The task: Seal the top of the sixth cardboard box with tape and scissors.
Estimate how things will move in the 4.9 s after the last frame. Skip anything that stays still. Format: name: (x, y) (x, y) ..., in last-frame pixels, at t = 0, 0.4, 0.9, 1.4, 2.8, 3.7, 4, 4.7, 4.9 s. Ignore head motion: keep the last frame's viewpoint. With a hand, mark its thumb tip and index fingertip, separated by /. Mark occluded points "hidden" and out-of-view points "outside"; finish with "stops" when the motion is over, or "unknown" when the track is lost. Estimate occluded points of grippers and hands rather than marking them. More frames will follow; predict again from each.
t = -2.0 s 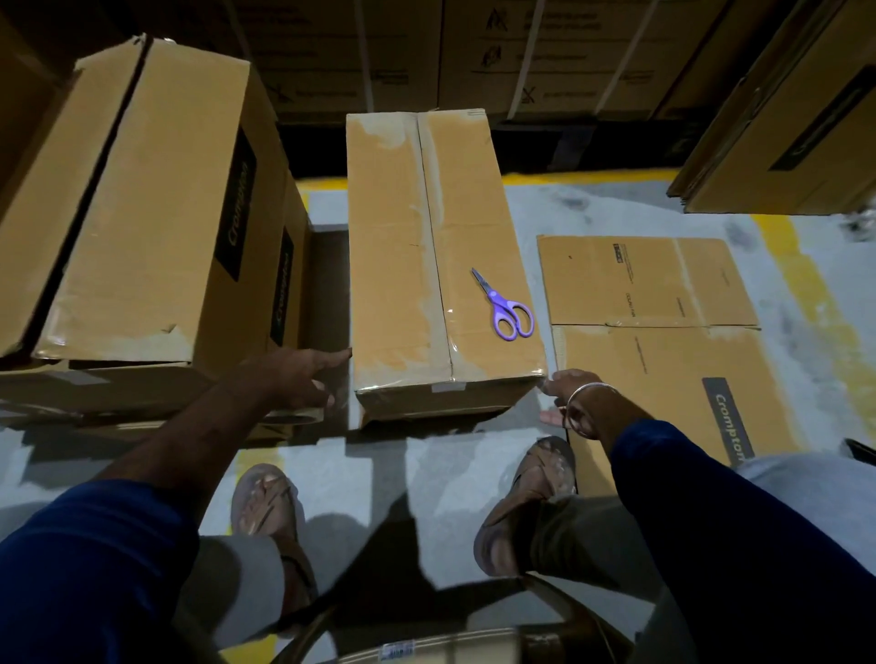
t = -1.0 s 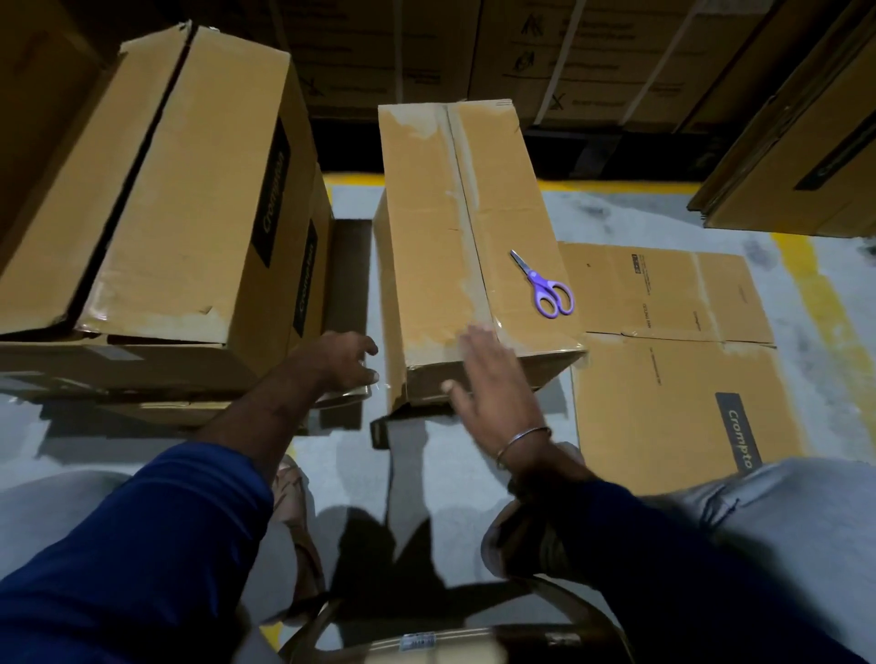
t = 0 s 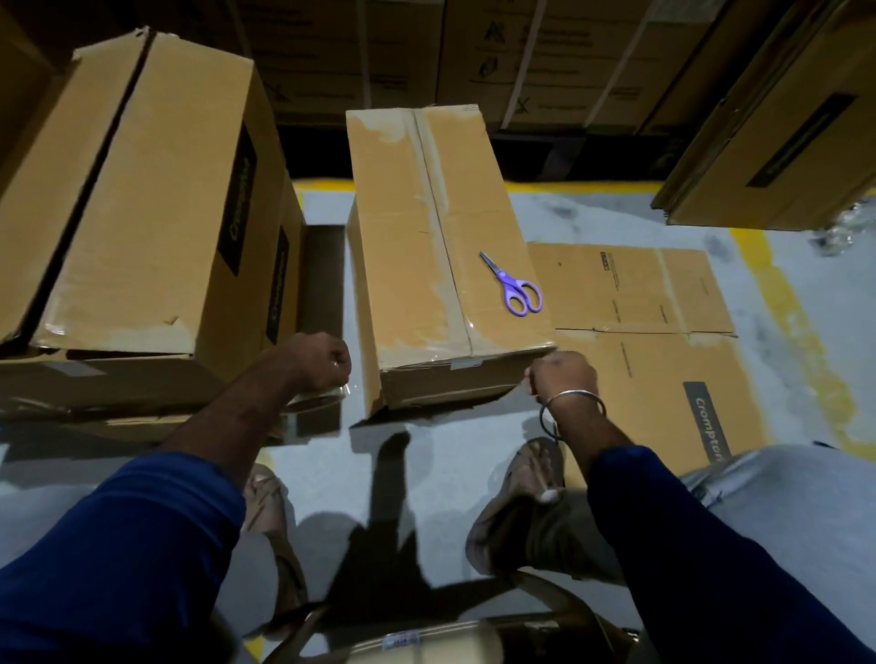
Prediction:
purple-handled scissors: (511, 283) (511, 283) (506, 285) (494, 285) (340, 405) (339, 400) (332, 411) (467, 292) (461, 286)
roll of clear tape: (318, 396) (317, 396) (315, 397) (310, 394) (318, 392) (315, 392) (305, 400) (248, 385) (255, 377)
left hand: (346, 374)/(347, 372) (344, 376)/(346, 373) (348, 368)/(348, 369) (345, 372)/(345, 369) (343, 372)/(339, 370) (342, 373)/(333, 365) (334, 381)/(323, 369) (300, 348)/(297, 351) (303, 339)/(304, 338)
right hand: (536, 365)/(527, 376) (521, 381)/(532, 355) (540, 299)/(536, 300) (521, 296)/(538, 299) (351, 409)/(363, 431) (348, 400)/(355, 422) (340, 416)/(351, 437) (490, 306)/(499, 299) (491, 299)/(498, 291)

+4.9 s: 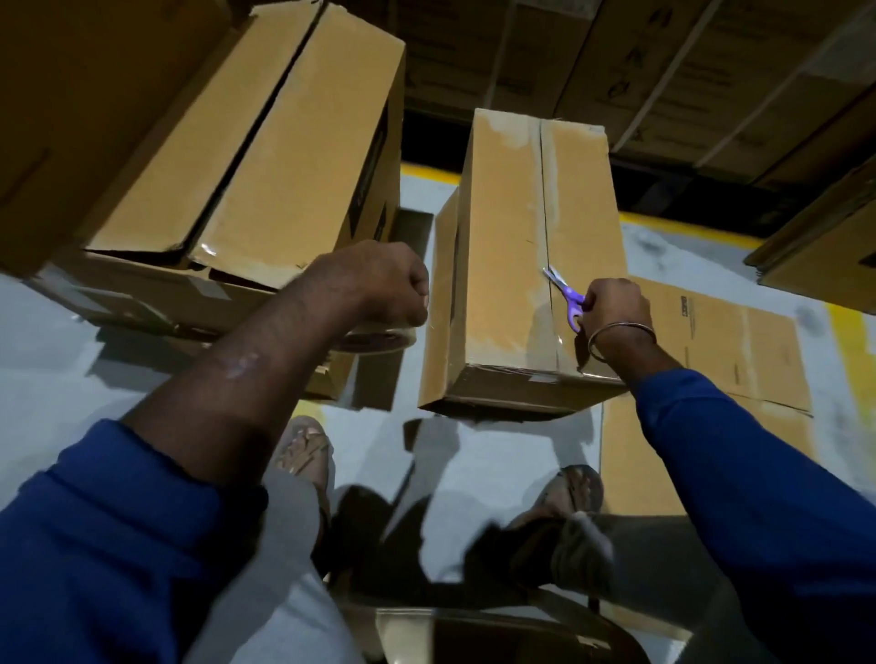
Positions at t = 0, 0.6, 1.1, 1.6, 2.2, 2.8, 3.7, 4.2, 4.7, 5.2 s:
narrow taped cardboard box: (539, 255) (539, 255) (539, 255) (539, 255) (539, 255) (538, 245) (579, 264) (560, 289) (574, 253) (557, 249)
purple-handled scissors: (571, 296) (575, 296) (576, 293) (604, 286) (681, 277) (652, 261) hidden hidden (727, 260) (679, 279)
roll of clear tape: (374, 334) (399, 327) (416, 319) (427, 317) (430, 307) (443, 320) (559, 211) (583, 198) (518, 182) (451, 288)
left hand: (424, 310)/(424, 309) (449, 306)/(448, 300) (460, 294)/(459, 291) (452, 272)/(447, 280) (454, 282)/(441, 275) (453, 321)/(451, 307) (584, 204)/(582, 185) (602, 204)/(615, 196) (548, 170)/(550, 163) (474, 260)/(465, 261)
right hand: (584, 316)/(592, 309) (464, 375)/(470, 372) (588, 303)/(600, 307) (594, 301)/(609, 308) (642, 295)/(651, 310) (614, 277)/(630, 287) unknown

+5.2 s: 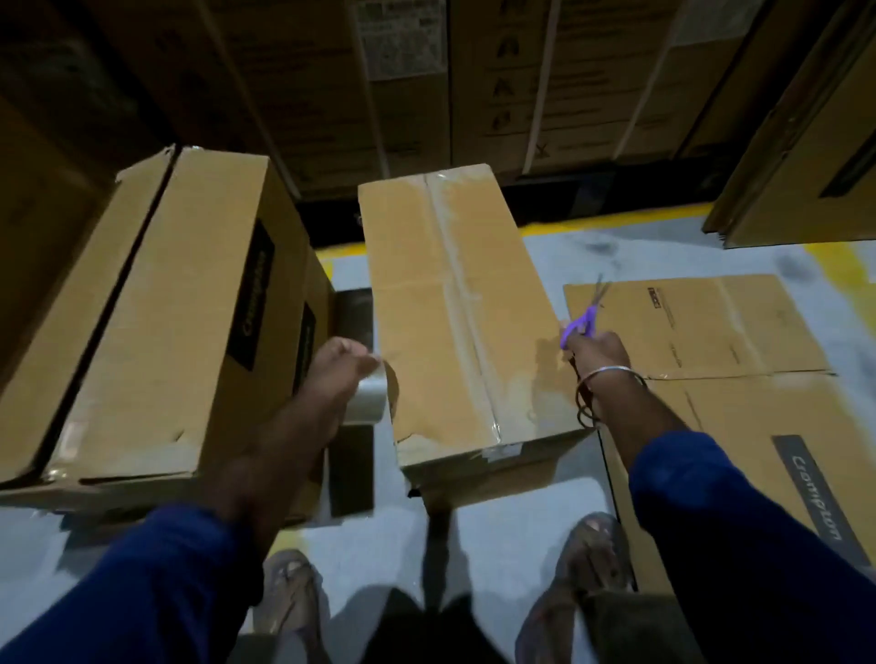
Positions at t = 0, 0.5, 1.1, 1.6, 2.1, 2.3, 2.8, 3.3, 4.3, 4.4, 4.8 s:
narrow taped cardboard box: (465, 312) (461, 294) stops
purple-handled scissors: (587, 319) (564, 339) (456, 308) (461, 295) (656, 279) (731, 329) (689, 343) (612, 388) (409, 517) (406, 515) (392, 489)
roll of clear tape: (361, 393) (389, 397) (408, 421) (428, 404) (373, 423) (311, 459) (321, 454) (340, 450) (314, 471) stops
left hand: (377, 356)/(370, 359) (392, 370)/(383, 366) (443, 383)/(429, 372) (462, 377)/(449, 348) (402, 435)/(404, 385) (355, 448)/(355, 429) (353, 448)/(349, 436) (359, 443)/(354, 441) (359, 456)/(350, 446) stops
right hand: (563, 334)/(562, 350) (552, 353)/(572, 349) (426, 371)/(453, 318) (478, 345)/(474, 310) (636, 325)/(652, 309) (721, 359)/(743, 356) (677, 376)/(703, 367) (600, 411)/(616, 417) (376, 532)/(397, 559) (375, 518)/(392, 549) (363, 484)/(377, 517)

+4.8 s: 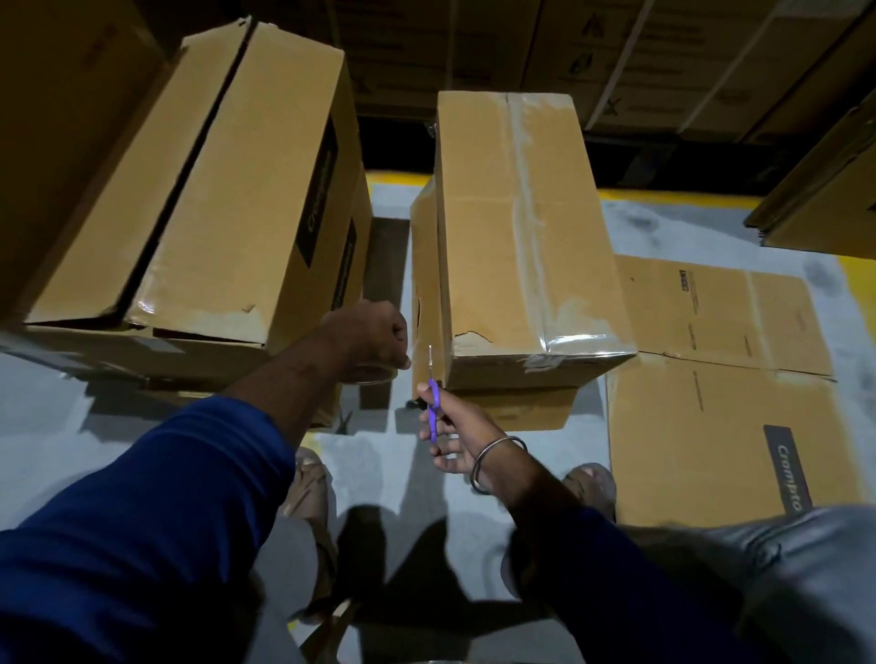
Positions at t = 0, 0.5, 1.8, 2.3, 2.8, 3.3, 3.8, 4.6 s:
narrow taped cardboard box: (524, 233) (524, 233) (524, 233) (524, 233) (524, 233) (520, 254) (522, 262) (522, 310)
purple-handled scissors: (434, 397) (434, 387) (453, 353) (508, 267) (500, 296) stops
roll of clear tape: (368, 371) (371, 367) (353, 329) (350, 329) (354, 322) (358, 324) (410, 364) (436, 386)
left hand: (409, 361)/(399, 352) (407, 360)/(402, 351) (410, 282)/(389, 282) (410, 286)/(393, 287) (413, 277)/(397, 276) (417, 281)/(399, 280) (459, 343)/(435, 329) (462, 370)/(436, 375)
right hand: (415, 384)/(418, 418) (420, 391)/(423, 412) (459, 384)/(463, 365) (521, 284)/(529, 272) (447, 359)/(449, 357) (474, 384)/(469, 376) (580, 333)/(628, 326) (518, 367)/(586, 347)

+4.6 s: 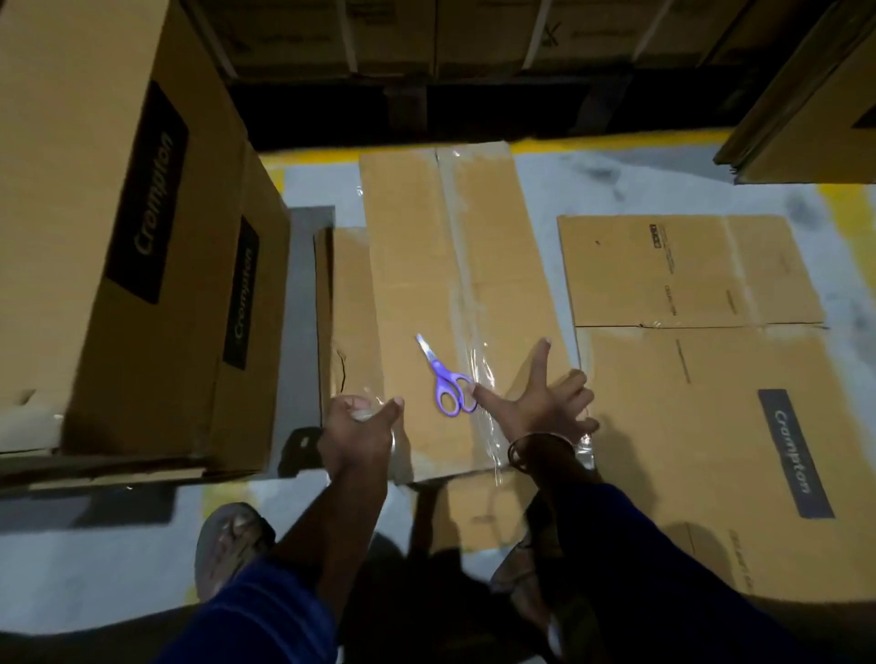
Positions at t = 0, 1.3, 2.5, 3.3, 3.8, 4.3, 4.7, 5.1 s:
narrow taped cardboard box: (463, 312) (459, 248) stops
purple-handled scissors: (445, 375) (445, 375) (445, 375) (445, 375) (445, 375) (445, 375) (413, 299) (415, 309)
roll of clear tape: (370, 422) (259, 421) (321, 388) (329, 380) (338, 375) (336, 374) (330, 389) (343, 385)
left hand: (399, 396)/(368, 406) (356, 402)/(317, 366) (396, 390)/(365, 346) (395, 398)/(368, 354) (397, 396)/(373, 353) (400, 382)/(374, 346) (384, 346)/(372, 340) (395, 342)/(382, 338)
right hand: (468, 384)/(548, 344) (395, 390)/(394, 385) (500, 385)/(519, 372) (506, 415)/(515, 400) (541, 391)/(546, 370) (506, 329)/(497, 330) (426, 314)/(457, 308) (435, 323)/(461, 326)

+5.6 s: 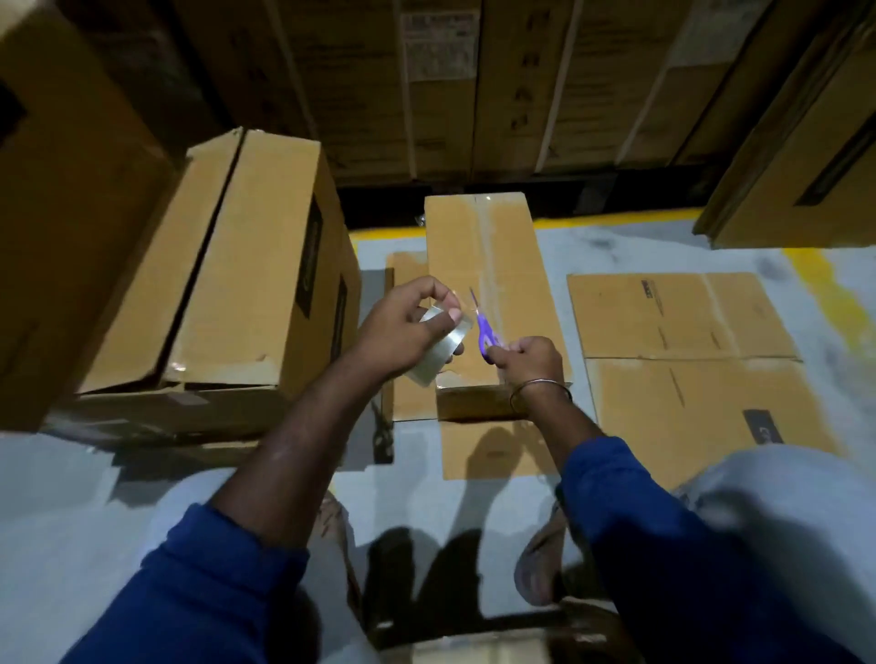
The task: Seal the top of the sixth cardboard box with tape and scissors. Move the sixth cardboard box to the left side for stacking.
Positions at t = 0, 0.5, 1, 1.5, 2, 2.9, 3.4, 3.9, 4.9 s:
purple-handled scissors: (485, 329) (159, 408) outside outside outside outside outside outside hidden
left hand: (454, 313)/(450, 315) outside unknown
right hand: (485, 356)/(507, 368) (242, 416)/(280, 422) outside outside outside outside outside outside (544, 350)/(570, 354)

